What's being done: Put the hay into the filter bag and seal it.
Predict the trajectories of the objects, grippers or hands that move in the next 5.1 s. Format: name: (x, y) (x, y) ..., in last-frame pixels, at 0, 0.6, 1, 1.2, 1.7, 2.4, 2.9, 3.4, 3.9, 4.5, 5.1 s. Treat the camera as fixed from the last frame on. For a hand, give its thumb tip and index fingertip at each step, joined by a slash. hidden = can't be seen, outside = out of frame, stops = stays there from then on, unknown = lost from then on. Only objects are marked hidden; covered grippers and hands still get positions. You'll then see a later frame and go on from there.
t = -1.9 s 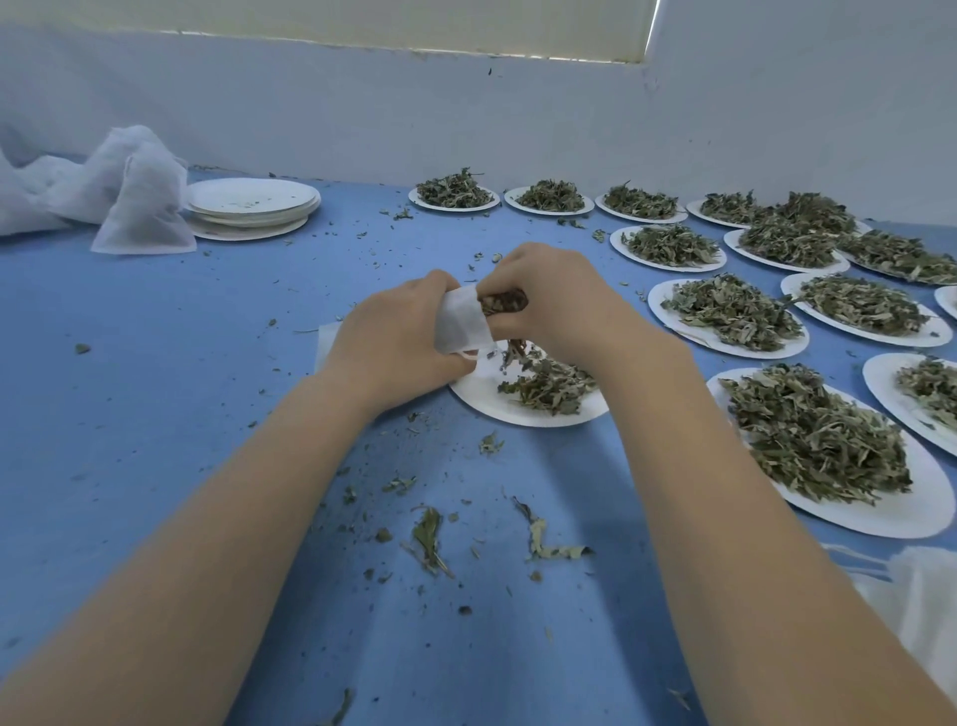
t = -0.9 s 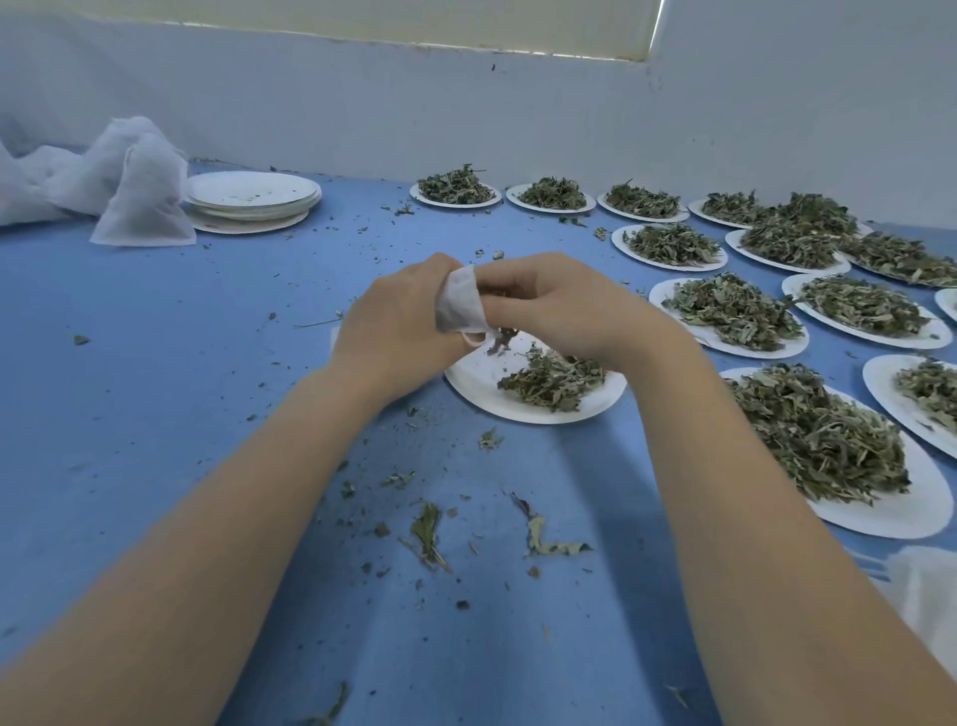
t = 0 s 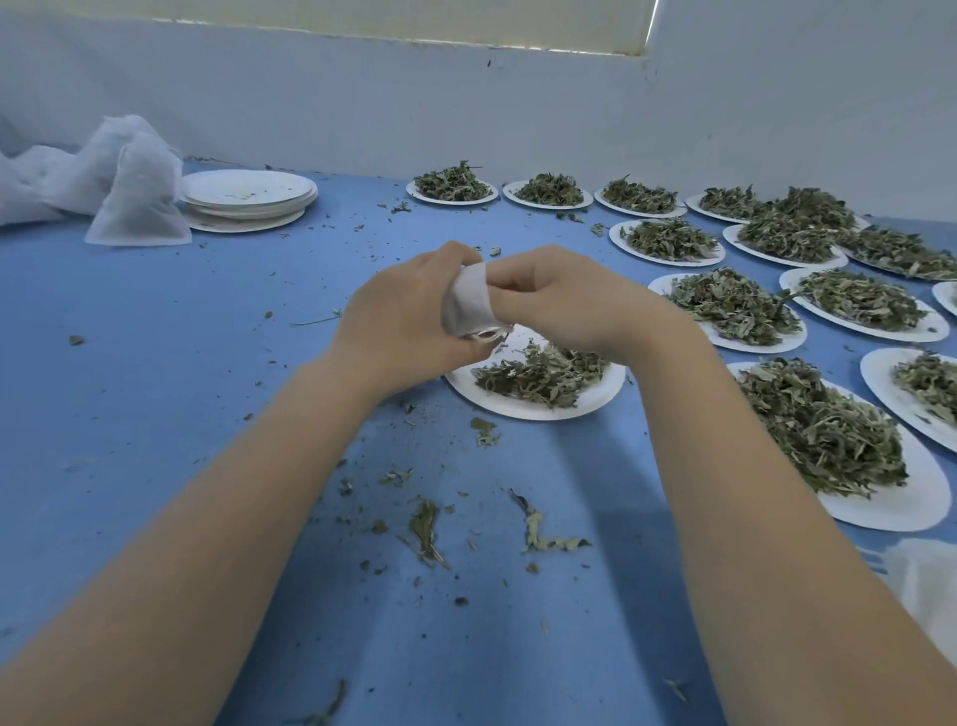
white filter bag: (461, 304) (447, 303) (439, 303) (440, 313) (452, 297) (445, 290) (436, 293) (437, 298) (438, 302) (452, 311) (451, 301)
bunch of dried hay leaves: (541, 374) (532, 381) (540, 362) (545, 337) (538, 360) (538, 360) (538, 360) (538, 360) (509, 360) (511, 313) (503, 314)
left hand: (491, 334)/(478, 269) (454, 339)/(449, 275) (447, 337)/(440, 274) (447, 345)/(448, 280) (477, 329)/(463, 270) (468, 325)/(456, 254) (465, 320)/(446, 261) (457, 325)/(443, 267) (456, 329)/(444, 270) (460, 341)/(461, 274) (491, 326)/(466, 262)
right hand: (488, 303)/(490, 321) (486, 396)/(516, 365) (533, 355)/(520, 350) (540, 310)/(528, 304) (492, 297)/(464, 277) (517, 264)/(494, 246) (540, 321)/(476, 321) (528, 309)/(521, 320) (476, 367)/(467, 346) (492, 315)/(466, 289) (515, 312)/(449, 296)

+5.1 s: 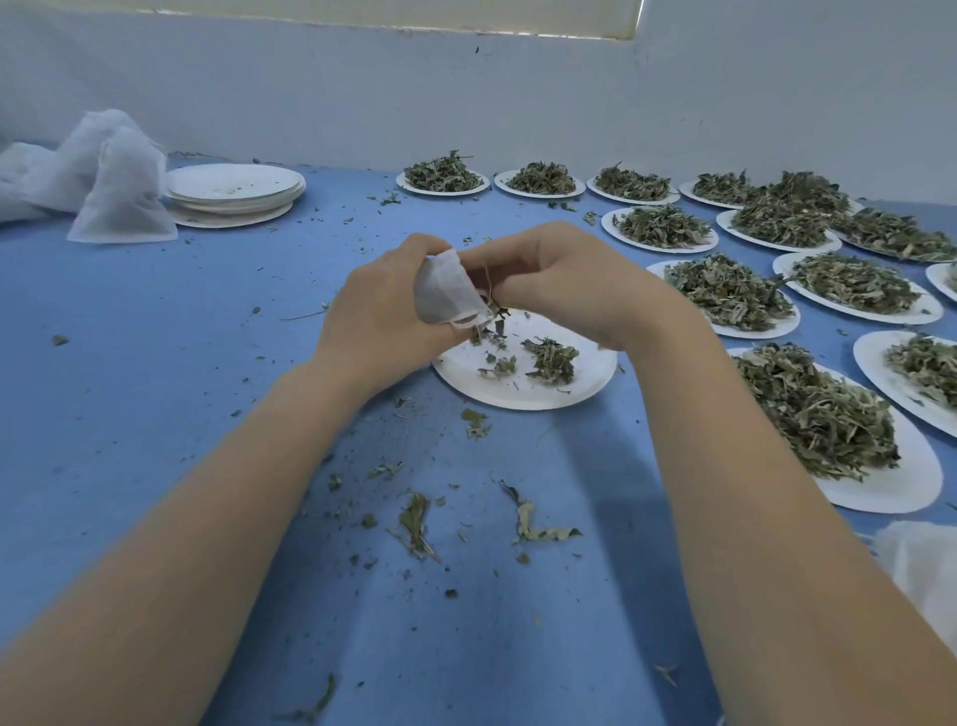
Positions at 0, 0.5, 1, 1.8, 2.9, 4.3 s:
bunch of dried hay leaves: (490, 304) (540, 362) (540, 362) (540, 362) (518, 343) (522, 363)
left hand: (480, 316)/(453, 252) (493, 315)/(460, 255) (480, 293)/(447, 244) (475, 300)/(454, 259) (456, 317)/(430, 263) (463, 324)/(432, 267)
right hand: (504, 302)/(436, 287) (466, 263)/(450, 282) (477, 288)/(464, 280) (462, 289)/(462, 313) (521, 309)/(472, 307) (545, 316)/(470, 335)

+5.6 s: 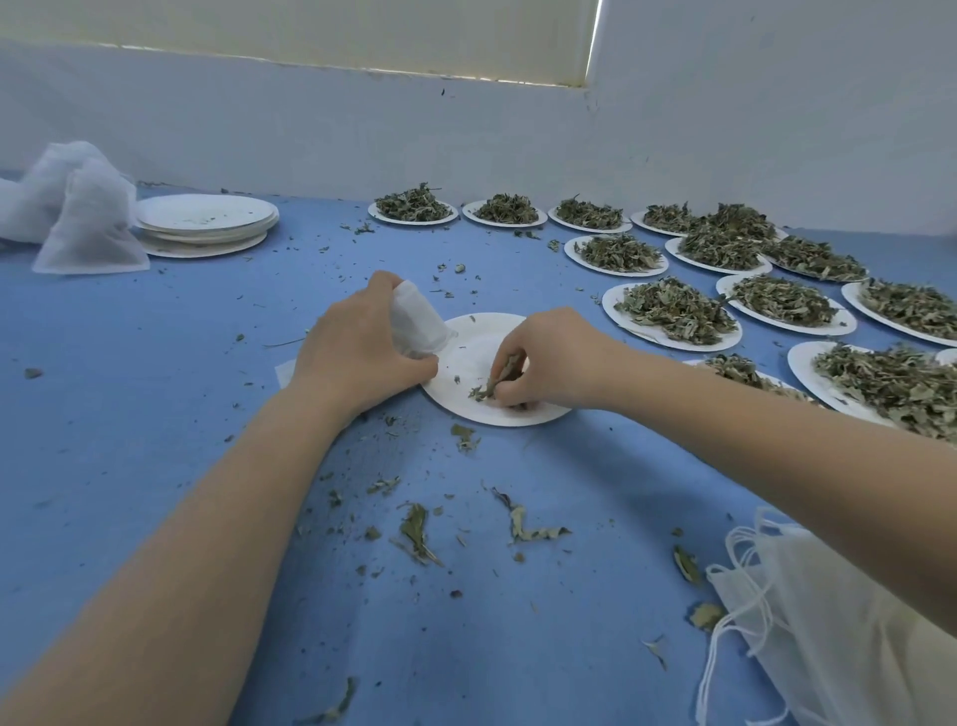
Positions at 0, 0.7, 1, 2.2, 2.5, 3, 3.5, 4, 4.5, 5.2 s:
white filter bag: (411, 322) (438, 322) (431, 313) (423, 311) (400, 323) (277, 272) (104, 211) (90, 209) (98, 220) (98, 220)
white paper plate: (501, 370) (501, 370) (501, 370) (501, 370) (498, 370) (387, 282) (205, 184) (184, 207) (204, 207) (204, 207)
bunch of dried hay leaves: (505, 380) (475, 288) (459, 294) hidden hidden hidden hidden hidden hidden hidden
left hand: (434, 354)/(402, 290) (460, 356)/(445, 280) (471, 344)/(444, 273) (435, 348)/(411, 305) (416, 358)/(383, 328) (325, 262)/(272, 239) (113, 201)/(66, 174) (113, 210)/(57, 152) (300, 209)/(298, 178) (381, 213)/(385, 214)
right hand: (495, 388)/(489, 386) (454, 306)/(447, 303) (455, 310)/(424, 317) (480, 284)/(453, 268) (457, 414)/(536, 312) (337, 340)/(441, 230) (163, 219)/(250, 191) (140, 218)/(224, 187) (304, 203)/(349, 186) (397, 225)/(445, 223)

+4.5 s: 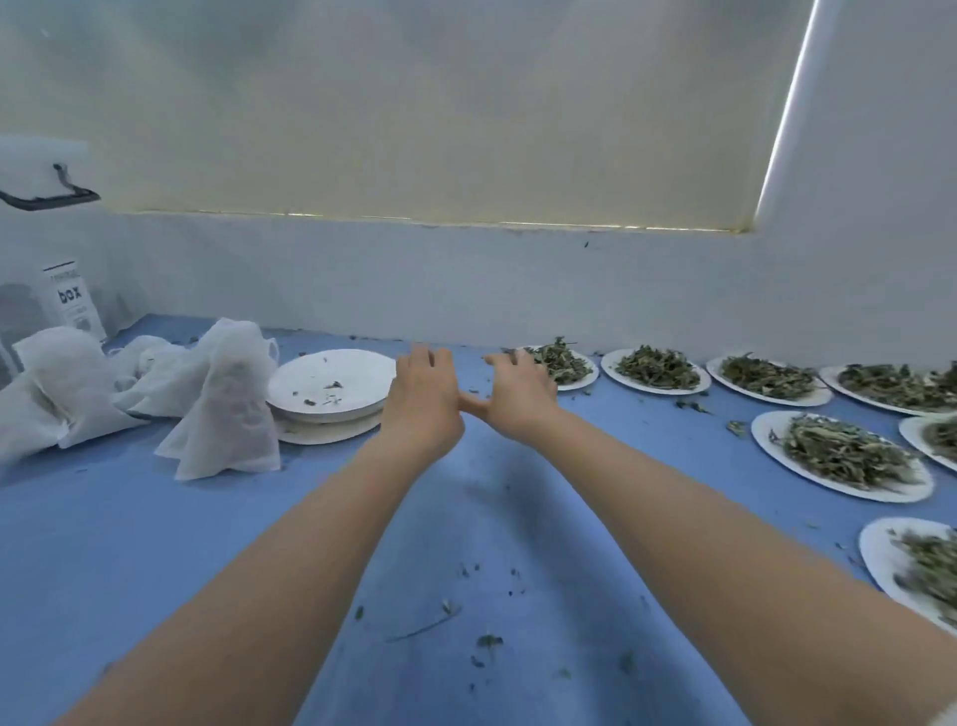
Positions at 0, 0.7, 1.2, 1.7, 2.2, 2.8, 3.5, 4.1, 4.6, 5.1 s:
white paper plate: (553, 370) (552, 371) (554, 362) (566, 364) (683, 540) outside outside stops
bunch of dried hay leaves: (558, 362) (551, 363) (554, 356) (567, 356) (687, 531) outside outside stops
left hand: (439, 397)/(439, 359) (517, 377)/(519, 374) (526, 375)/(513, 362) (531, 392)/(510, 359) (599, 590)/(517, 512) outside unknown
right hand: (445, 391)/(491, 360) (533, 390)/(584, 382) (549, 381)/(580, 391) (556, 387)/(608, 397) (699, 625)/(828, 693) outside unknown

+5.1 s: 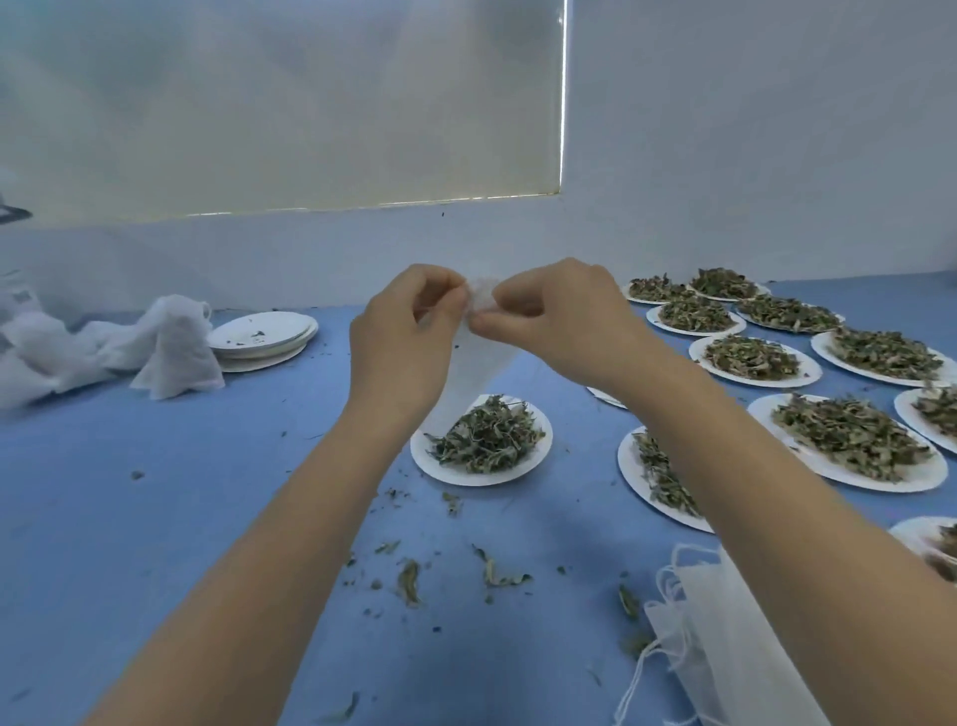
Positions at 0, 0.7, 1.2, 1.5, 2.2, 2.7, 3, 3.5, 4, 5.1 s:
white filter bag: (467, 352) (421, 343) (433, 376) (409, 391) (412, 412) (419, 410) (421, 408) (426, 404) (420, 401) (434, 404)
left hand: (464, 284)/(472, 287) (430, 327)/(434, 269) (434, 405)/(459, 306) (406, 410)/(411, 354) (412, 436)/(414, 376) (425, 431)/(417, 372) (426, 429)/(416, 378) (433, 416)/(412, 367) (430, 412)/(406, 369) (456, 405)/(437, 370)
right hand: (467, 319)/(523, 342) (435, 338)/(426, 344) (462, 314)/(421, 343) (481, 331)/(478, 357) (477, 416)/(473, 416) (458, 377)/(454, 376) (475, 366)/(467, 365) (455, 377)/(438, 376) (448, 378)/(437, 364) (427, 385)/(454, 345)

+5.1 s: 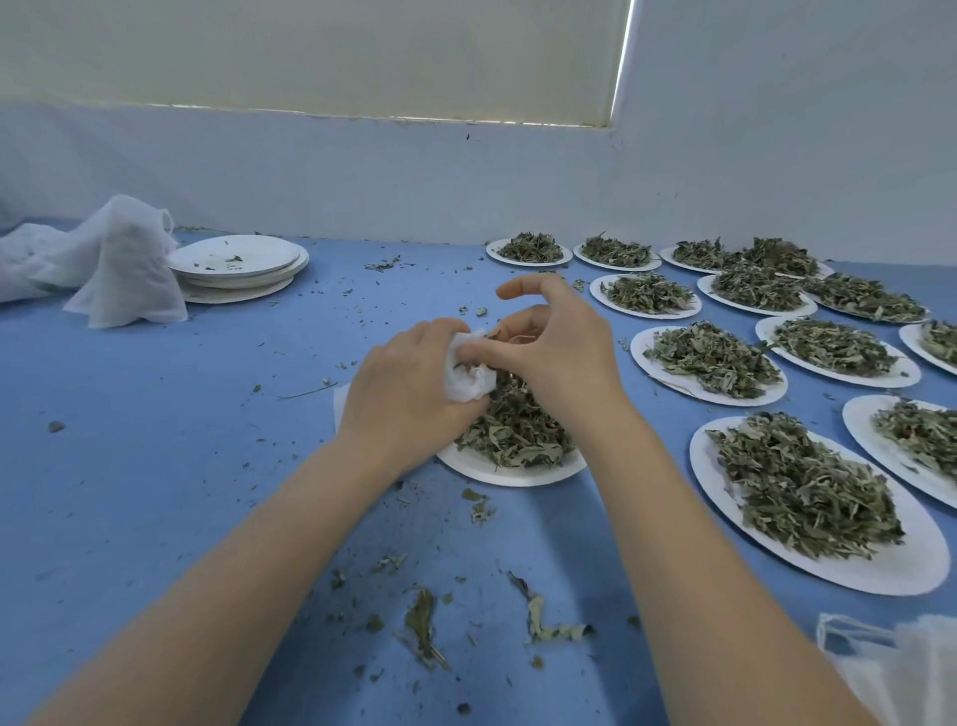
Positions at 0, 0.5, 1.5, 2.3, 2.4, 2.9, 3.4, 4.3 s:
white filter bag: (459, 370) (449, 356) (459, 366) (439, 358) (426, 357) (420, 370) (442, 371) (414, 360)
left hand: (489, 375)/(466, 326) (482, 368)/(453, 315) (472, 390)/(454, 325) (423, 367)/(425, 314) (404, 370)/(412, 322) (396, 387)/(415, 333) (433, 397)/(442, 339) (404, 383)/(412, 338)
right hand: (456, 344)/(495, 294) (498, 334)/(499, 323) (467, 345)/(470, 340) (482, 374)/(463, 334) (490, 366)/(485, 339) (498, 385)/(496, 385) (479, 364)/(466, 364) (497, 414)/(510, 384)

